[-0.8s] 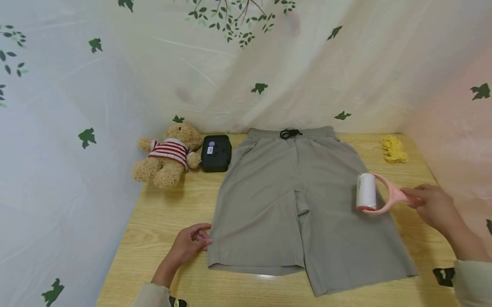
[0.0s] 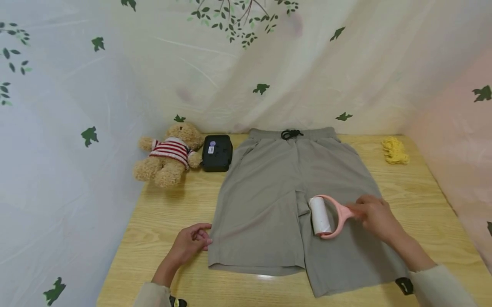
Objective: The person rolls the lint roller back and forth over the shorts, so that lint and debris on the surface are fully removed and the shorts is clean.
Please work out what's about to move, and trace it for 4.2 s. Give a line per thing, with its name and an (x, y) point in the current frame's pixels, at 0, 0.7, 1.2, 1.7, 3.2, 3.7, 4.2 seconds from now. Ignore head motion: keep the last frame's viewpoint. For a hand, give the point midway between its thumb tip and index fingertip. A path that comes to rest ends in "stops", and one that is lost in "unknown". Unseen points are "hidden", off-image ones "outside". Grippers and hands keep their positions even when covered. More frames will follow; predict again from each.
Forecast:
pink lint roller with white roll: (323, 216) (373, 213) (391, 216) hidden (365, 229) (399, 232) (397, 229)
right hand: (355, 210) (411, 215) (434, 223) unknown

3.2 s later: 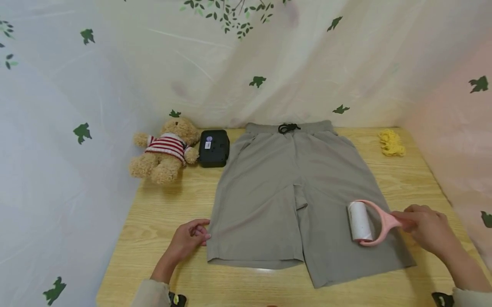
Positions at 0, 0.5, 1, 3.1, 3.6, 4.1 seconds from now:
pink lint roller with white roll: (364, 222) (397, 224) (394, 221) hidden (344, 247) hidden
right hand: (399, 222) (441, 227) (435, 224) unknown

